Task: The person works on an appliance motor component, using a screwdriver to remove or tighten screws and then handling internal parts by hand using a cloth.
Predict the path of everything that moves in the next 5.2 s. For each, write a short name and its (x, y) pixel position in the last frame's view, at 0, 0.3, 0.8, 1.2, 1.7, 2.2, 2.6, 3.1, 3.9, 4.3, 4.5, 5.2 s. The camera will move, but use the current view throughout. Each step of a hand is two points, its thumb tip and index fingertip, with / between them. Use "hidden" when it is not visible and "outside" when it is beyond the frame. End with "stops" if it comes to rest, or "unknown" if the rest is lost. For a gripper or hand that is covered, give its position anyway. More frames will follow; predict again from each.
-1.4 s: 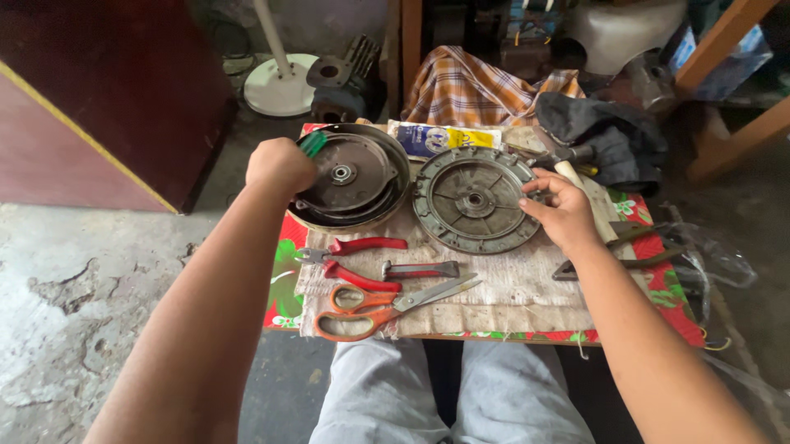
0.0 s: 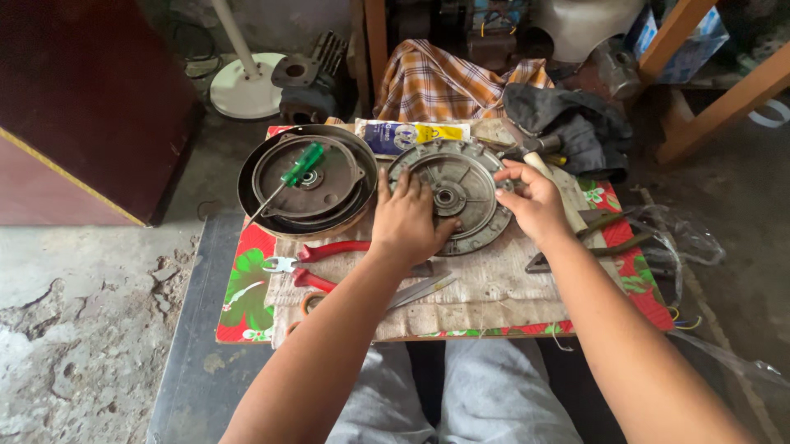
round grey ribbed motor cover: (447, 197) (446, 197) (448, 190) (449, 198) (445, 191) (443, 196) (449, 195) hidden hidden (483, 177) (453, 224) (450, 212)
dark grey cloth: (570, 126) (570, 126) (570, 126) (570, 126) (570, 126) (550, 115) (623, 46) (450, 175) (450, 175) (434, 176) (436, 173) (482, 168)
hammer with pale handle: (541, 168) (541, 168) (541, 168) (541, 168) (541, 168) (541, 168) (541, 168) (541, 168) (576, 173) (586, 170) stops
left hand: (456, 221)/(420, 176) (452, 221)/(421, 182) (455, 221)/(429, 190) (454, 227)/(430, 196) (446, 217)/(428, 192) (437, 205)/(429, 195) (436, 202)/(431, 195) (441, 199)/(436, 193) (437, 182)/(439, 183) (441, 202)/(429, 186) (438, 215)/(427, 186) (421, 169)/(406, 145)
right hand: (497, 195)/(497, 180) (506, 187)/(509, 171) (510, 199)/(511, 187) (499, 210)/(507, 202) (503, 200)/(508, 194) (558, 171)/(587, 109) (678, 11)/(704, 1) (537, 159)/(550, 143) (570, 182)/(576, 168) (437, 222)/(426, 154) (465, 208)/(449, 168) (467, 189)/(477, 173)

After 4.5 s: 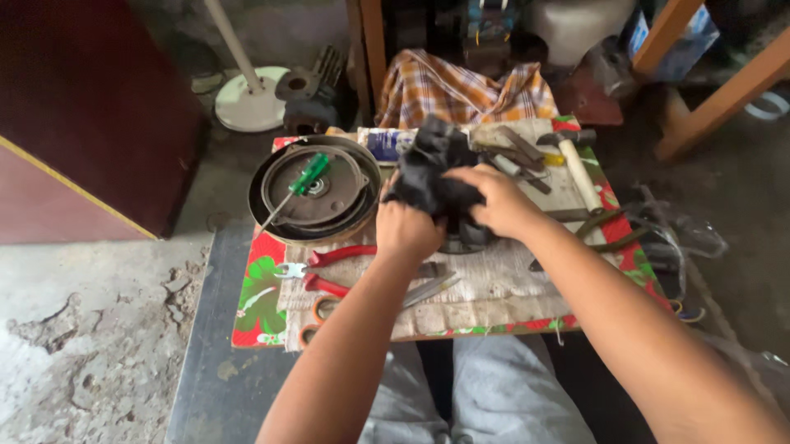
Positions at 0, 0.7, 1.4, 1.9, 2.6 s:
round grey ribbed motor cover: (454, 228) (451, 216) (438, 179) (457, 160) (426, 173)
dark grey cloth: (436, 179) (481, 173) (466, 160) (429, 208) (427, 237)
left hand: (440, 220)/(428, 192) (422, 175)/(406, 153) (428, 108)/(425, 103) (425, 114)/(430, 114) (386, 139)/(384, 126)
right hand: (466, 212)/(449, 174) (466, 194)/(476, 178) (459, 163)/(478, 112) (440, 208)/(425, 187) (406, 222)/(410, 203)

